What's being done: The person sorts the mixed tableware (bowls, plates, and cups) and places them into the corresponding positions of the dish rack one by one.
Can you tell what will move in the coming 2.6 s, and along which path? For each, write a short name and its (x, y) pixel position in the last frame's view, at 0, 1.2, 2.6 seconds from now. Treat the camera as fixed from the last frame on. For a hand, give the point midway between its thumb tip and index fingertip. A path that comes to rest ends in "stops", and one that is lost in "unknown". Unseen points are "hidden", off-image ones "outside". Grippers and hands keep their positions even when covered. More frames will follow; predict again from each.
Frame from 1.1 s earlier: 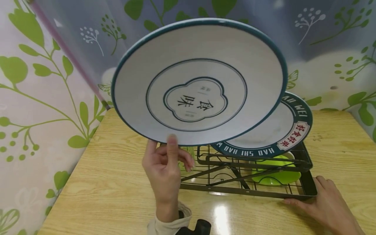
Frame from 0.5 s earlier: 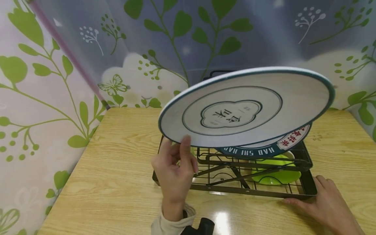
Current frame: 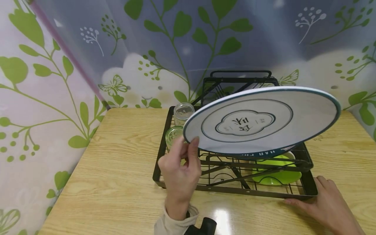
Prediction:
large white plate with teal rim and Chinese characters: (254, 122) (264, 136) (263, 133)
left hand: (197, 136) (205, 137) (206, 139)

